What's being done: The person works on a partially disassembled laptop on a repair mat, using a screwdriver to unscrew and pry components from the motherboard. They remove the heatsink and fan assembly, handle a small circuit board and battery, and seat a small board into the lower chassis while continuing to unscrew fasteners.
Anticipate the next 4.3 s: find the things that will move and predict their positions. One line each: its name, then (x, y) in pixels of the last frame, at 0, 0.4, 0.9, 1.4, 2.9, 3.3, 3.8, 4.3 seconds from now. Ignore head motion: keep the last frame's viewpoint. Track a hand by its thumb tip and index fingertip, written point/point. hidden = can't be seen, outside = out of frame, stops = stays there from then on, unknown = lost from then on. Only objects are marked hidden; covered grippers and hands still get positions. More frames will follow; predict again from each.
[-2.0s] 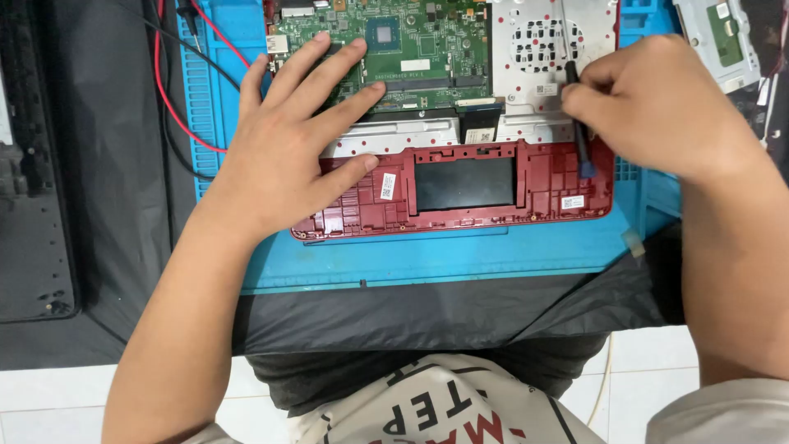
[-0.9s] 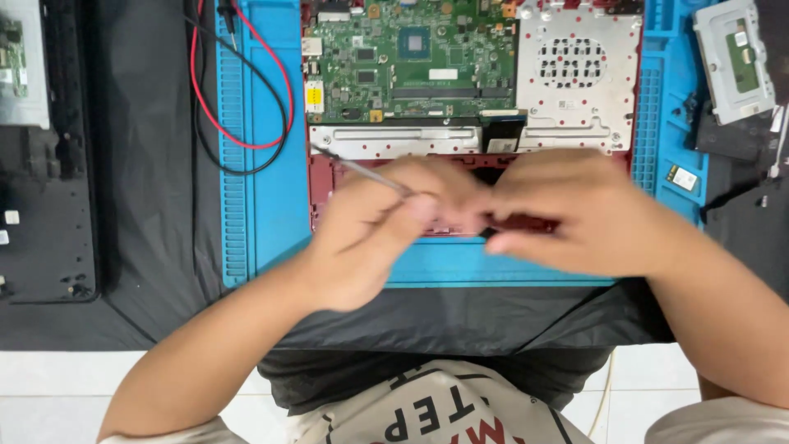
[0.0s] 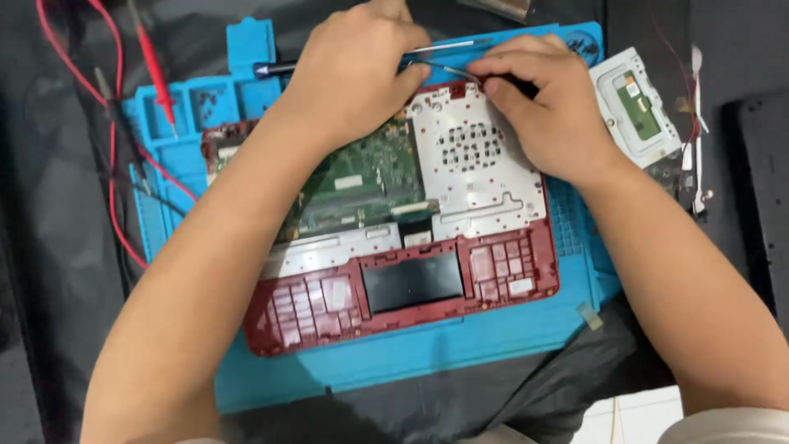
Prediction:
precision screwdriver with dark blue handle: (372, 57) (392, 67) (396, 70) (387, 65) (382, 71) (388, 72) (388, 83) (373, 78)
thin black and white antenna cable: (451, 70) (459, 67) (469, 64) (462, 74) hidden hidden hidden hidden
left hand: (423, 75)/(416, 58) (434, 70)/(427, 61) (424, 78)/(439, 53) (420, 69)/(428, 59) (414, 81)/(433, 76) (414, 86)/(435, 76) (405, 103)/(440, 82) (407, 82)/(416, 62)
right hand: (494, 88)/(479, 75) (481, 85)/(472, 74) (485, 81)/(477, 65) (503, 77)/(485, 71) (483, 108)/(478, 80) (481, 109)/(474, 81) (493, 108)/(483, 87) (482, 119)/(477, 85)

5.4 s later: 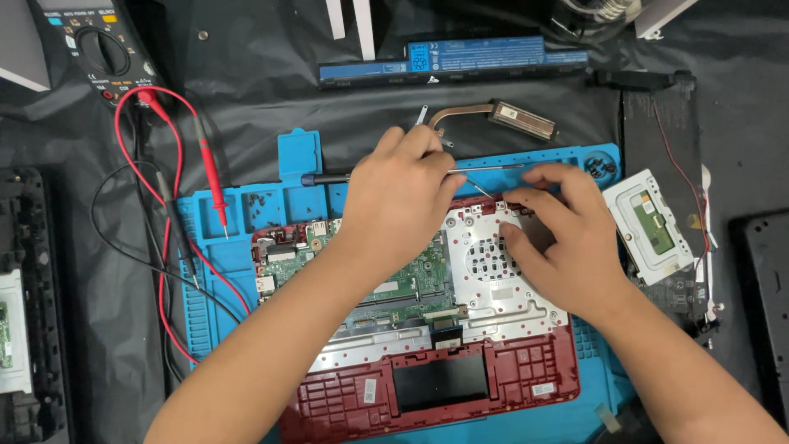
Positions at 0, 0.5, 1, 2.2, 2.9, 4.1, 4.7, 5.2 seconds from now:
precision screwdriver with dark blue handle: (413, 174) (417, 180) (424, 188) (418, 189) (420, 188) (404, 180) (406, 189) (409, 186)
left hand: (459, 183)/(447, 180) (453, 196)/(445, 192) (442, 204)/(473, 181) (443, 205)/(469, 187) (447, 203)/(446, 202) (445, 230)/(447, 213) (438, 214)/(432, 208) (435, 204)/(428, 201)
right hand: (508, 228)/(512, 198) (507, 230)/(511, 196) (506, 227)/(511, 194) (503, 224)/(518, 192) (483, 252)/(483, 199) (470, 239)/(474, 203) (462, 240)/(470, 213) (461, 237)/(476, 202)

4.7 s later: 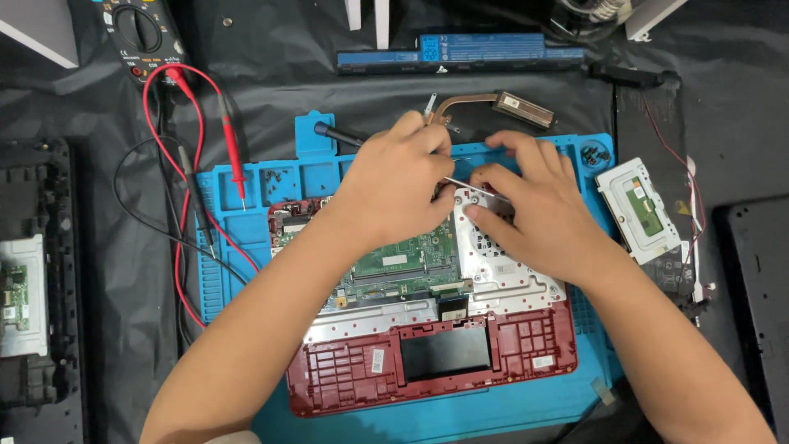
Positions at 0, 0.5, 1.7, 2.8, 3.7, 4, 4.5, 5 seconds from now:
left hand: (446, 191)/(440, 185) (443, 181)/(436, 179) (449, 184)/(436, 182) (444, 173)/(436, 170) (441, 177)/(435, 172) (440, 172)/(439, 163) (443, 176)/(436, 171) (445, 176)/(443, 175)
right hand: (469, 216)/(477, 190) (468, 213)/(482, 179) (468, 213)/(474, 180) (485, 203)/(487, 174) (468, 219)/(467, 182) (500, 196)/(486, 172) (488, 212)/(479, 178) (531, 175)/(527, 153)

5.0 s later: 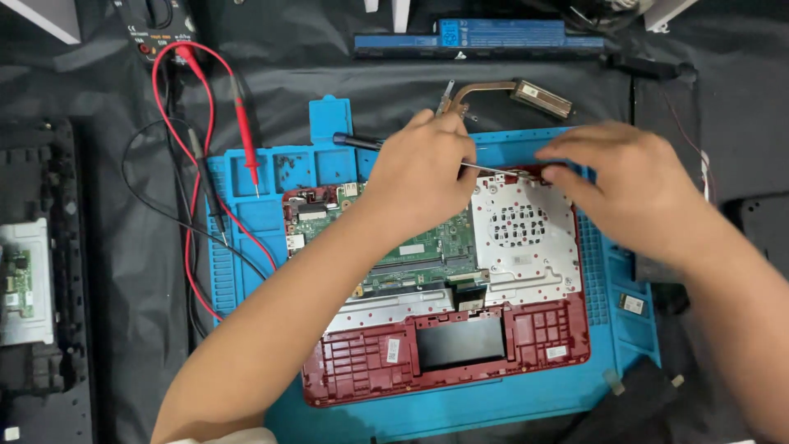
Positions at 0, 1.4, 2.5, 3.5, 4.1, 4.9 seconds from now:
precision screwdriver with dark blue handle: (435, 158) (432, 159) (443, 178) (445, 178) (440, 175) (424, 161)
thin black and white antenna cable: (491, 174) (476, 217) (477, 223) (475, 225) (474, 221) (472, 216)
left hand: (464, 173)/(462, 172) (475, 175)/(462, 172) (455, 186)/(459, 180) (459, 190)/(465, 180) (469, 184)/(466, 184) (462, 161)/(446, 159)
right hand: (550, 175)/(547, 153) (501, 181)/(494, 170) (498, 178)/(492, 172) (497, 186)/(520, 159) (498, 193)/(520, 168) (484, 194)/(479, 183)

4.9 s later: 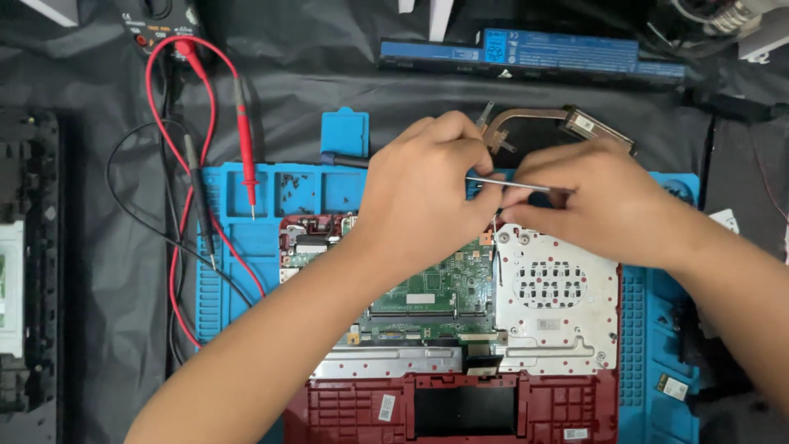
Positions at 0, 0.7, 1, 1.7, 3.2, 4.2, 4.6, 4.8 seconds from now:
precision screwdriver with dark blue handle: (449, 175) (441, 155) (444, 157) (445, 155) (444, 155) (450, 155) stops
left hand: (495, 182)/(476, 176) (487, 152)/(470, 151) (490, 156)/(475, 156) (493, 152)/(478, 154) (497, 152)/(477, 154) stops
right hand: (515, 221)/(512, 205) (500, 224)/(495, 213) (516, 227)/(488, 216) (515, 227)/(495, 213) (507, 223)/(496, 206) (504, 227)/(501, 205) (508, 221)/(512, 208) (500, 222)/(510, 207)

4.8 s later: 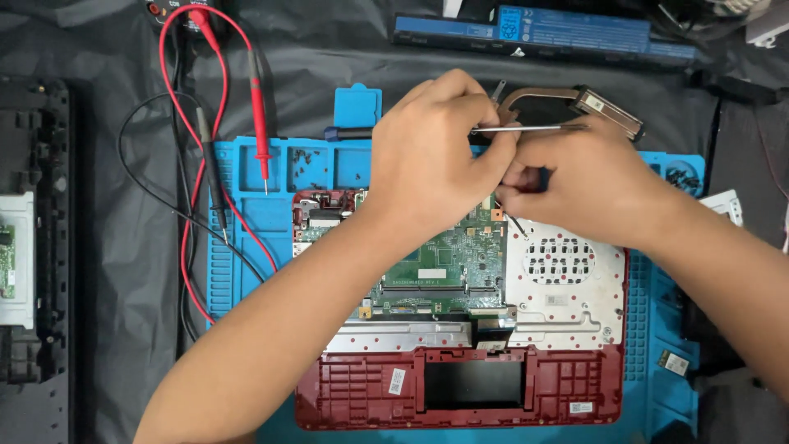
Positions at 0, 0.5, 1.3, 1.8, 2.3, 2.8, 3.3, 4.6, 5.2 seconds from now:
left hand: (507, 128)/(487, 130) (506, 128)/(489, 129) (485, 188)/(477, 164) (487, 190)/(478, 164) (504, 176)/(482, 156) (500, 187)/(483, 158) stops
right hand: (505, 199)/(514, 184) (512, 204)/(520, 192) (534, 226)/(513, 209) (535, 225)/(520, 207) (513, 243)/(510, 229) (536, 219)/(530, 205) (542, 231)/(531, 208) (538, 255)/(525, 241) (527, 251)/(521, 236)

